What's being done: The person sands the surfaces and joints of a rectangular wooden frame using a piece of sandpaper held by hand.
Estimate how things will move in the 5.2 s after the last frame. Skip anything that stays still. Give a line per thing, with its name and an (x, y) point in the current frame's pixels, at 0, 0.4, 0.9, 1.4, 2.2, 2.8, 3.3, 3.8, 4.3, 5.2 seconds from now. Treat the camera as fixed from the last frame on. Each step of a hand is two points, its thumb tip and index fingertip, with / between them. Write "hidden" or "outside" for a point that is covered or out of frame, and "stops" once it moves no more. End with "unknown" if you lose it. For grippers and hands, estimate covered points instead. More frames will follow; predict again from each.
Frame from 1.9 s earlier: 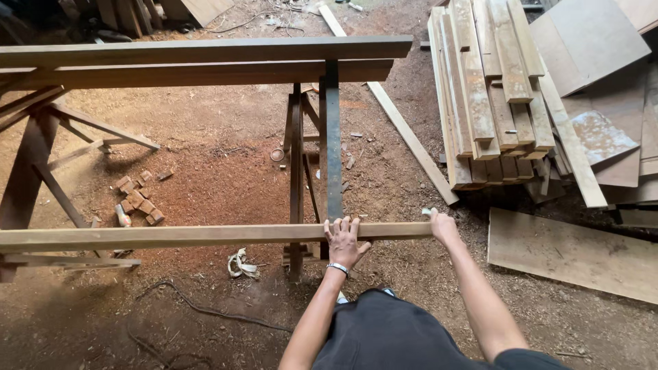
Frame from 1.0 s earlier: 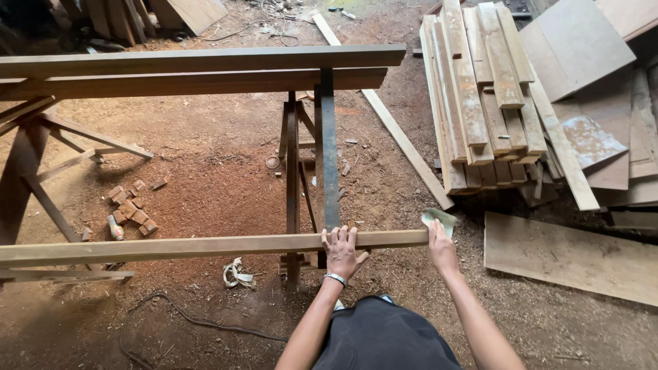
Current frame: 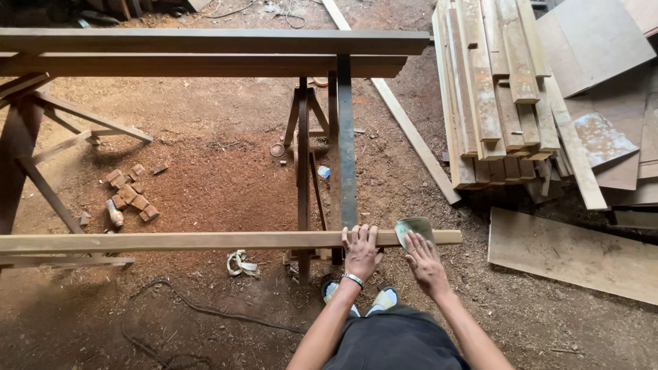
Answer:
pale green sandpaper: (414, 232) (409, 226) (413, 220) (428, 231) (411, 226) (401, 218) (427, 213) (432, 221) (427, 217) (391, 207)
left hand: (382, 257)/(375, 227) (379, 255)/(375, 226) (388, 245)/(372, 222) (374, 254)/(370, 227) (389, 243)/(377, 220) (393, 241)/(381, 217) (438, 242)/(416, 243) (471, 229)/(451, 224) (485, 215)/(459, 215) (462, 189)/(429, 217)
right hand: (409, 256)/(409, 235) (396, 240)/(402, 221) (412, 245)/(408, 224) (445, 253)/(424, 247) (420, 248)/(404, 239) (415, 237)/(398, 221) (447, 226)/(426, 221) (453, 240)/(432, 227) (446, 238)/(426, 223) (419, 219)/(404, 224)

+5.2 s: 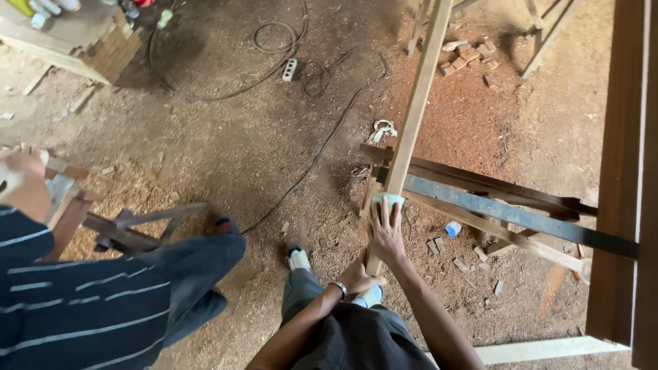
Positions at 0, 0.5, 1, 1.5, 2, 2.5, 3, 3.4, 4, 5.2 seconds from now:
pale green sandpaper: (388, 205) (390, 227) (403, 189) (391, 203) (421, 222) (392, 231) (379, 233) (375, 229) (373, 236) (365, 238)
left hand: (386, 283)/(369, 244) (389, 280)/(379, 240) (387, 282)/(373, 238) (389, 277)/(375, 249) (407, 289)/(399, 274) (392, 290)/(381, 272) (379, 293)/(366, 261) (374, 291)/(359, 250) (368, 297)/(362, 261) (368, 297)/(360, 279)
right hand: (369, 227)/(369, 212) (372, 254)/(375, 235) (380, 204)/(388, 183) (377, 226)/(377, 216) (399, 239)/(403, 219) (371, 251)/(379, 228) (358, 253)/(366, 230) (358, 250)/(367, 229) (353, 257)/(361, 236) (350, 254)/(355, 243)

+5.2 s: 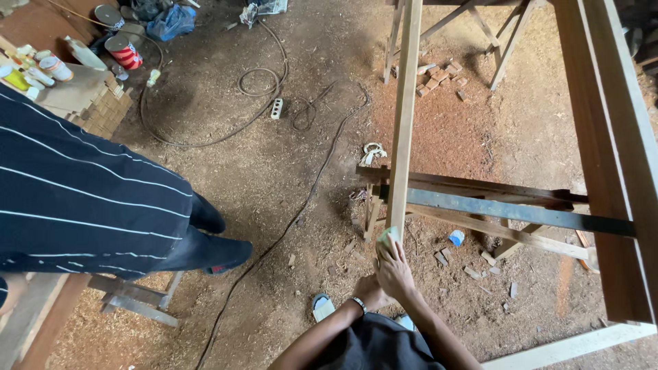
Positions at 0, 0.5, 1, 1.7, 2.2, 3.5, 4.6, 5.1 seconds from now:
pale green sandpaper: (389, 239) (383, 229) (386, 222) (379, 248) (377, 230) (381, 245) (379, 244) (377, 229)
left hand: (401, 298)/(389, 282) (395, 293)/(381, 279) (390, 294)/(377, 274) (387, 296)/(374, 283) (387, 295)/(373, 279) (390, 297)/(373, 287) (383, 288)/(378, 270) (389, 284)/(375, 269)
right hand: (377, 258)/(379, 247) (374, 254)/(371, 242) (370, 238)/(380, 219) (366, 271)/(377, 250) (364, 254)/(369, 235) (374, 269)/(373, 251) (371, 275)/(372, 249) (364, 255)/(366, 234)

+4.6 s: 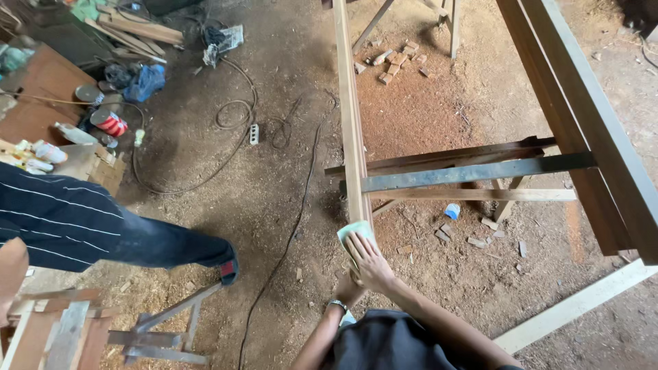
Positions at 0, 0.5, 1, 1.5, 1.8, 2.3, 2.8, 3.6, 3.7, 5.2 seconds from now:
pale green sandpaper: (356, 234) (351, 221) (344, 217) (356, 209) (383, 256) (370, 251) (353, 253) (354, 247) (355, 248) (360, 235)
left hand: (370, 275)/(364, 259) (373, 270)/(360, 259) (362, 269)/(349, 257) (367, 283)/(356, 256) (369, 288)/(376, 267) (348, 226)/(355, 208) (349, 226)/(350, 208) (350, 217)/(348, 195) (350, 219)/(347, 195) (365, 206)/(357, 187)
right hand: (354, 266)/(349, 241) (345, 248)/(341, 227) (334, 242)/(333, 221) (346, 230)/(344, 214) (388, 256)/(390, 235) (365, 262)/(378, 243) (336, 272)/(345, 251) (337, 266)/(346, 246) (337, 265)/(346, 244) (346, 260)/(346, 239)

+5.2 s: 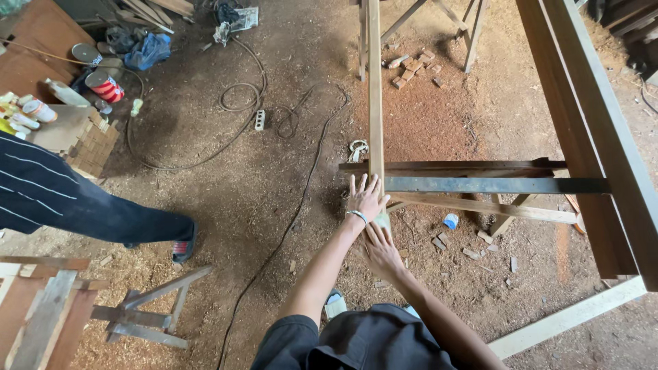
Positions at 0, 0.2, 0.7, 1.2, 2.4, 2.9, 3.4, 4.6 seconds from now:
pale green sandpaper: (379, 223) (377, 241) (360, 237) (352, 203) (351, 205) (350, 223) (349, 235) (355, 223)
left hand: (388, 195)/(380, 177) (394, 192)/(380, 176) (299, 236)/(297, 230) (295, 299)/(292, 293) (361, 275)/(344, 248) (363, 279)/(349, 253) (362, 275)/(350, 243) (341, 244)/(352, 244)
right hand: (363, 247)/(364, 227) (364, 265)/(363, 243) (348, 260)/(350, 239) (341, 229)/(339, 208) (334, 220)/(341, 200) (334, 242)/(338, 221) (336, 259)/(338, 236) (342, 246)/(341, 226)

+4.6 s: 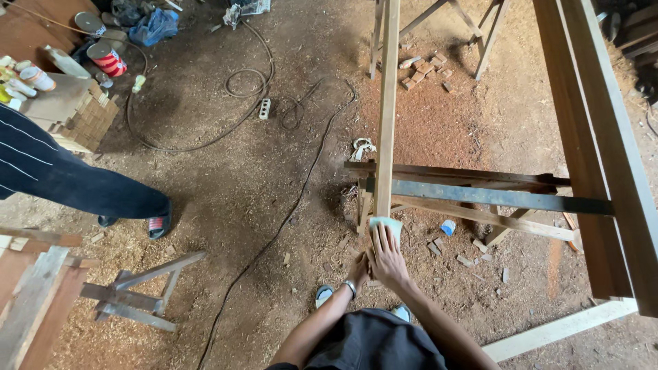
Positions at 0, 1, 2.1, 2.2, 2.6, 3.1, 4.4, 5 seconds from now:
pale green sandpaper: (386, 229) (378, 240) (384, 223) (387, 237) (386, 218) (385, 233) outside (631, 272)
left hand: (368, 248)/(378, 249) (369, 254)/(378, 267) (365, 258)/(372, 262) (365, 256)/(372, 261) (352, 251)/(360, 253) (357, 229)/(359, 225) (381, 213)/(360, 203) (367, 212)/(348, 211)
right hand: (370, 251)/(371, 231) (373, 265)/(370, 244) (373, 246)/(372, 227) (381, 264)/(377, 244) (374, 238)/(379, 217) (375, 256)/(373, 238) outside (604, 287)/(617, 268)

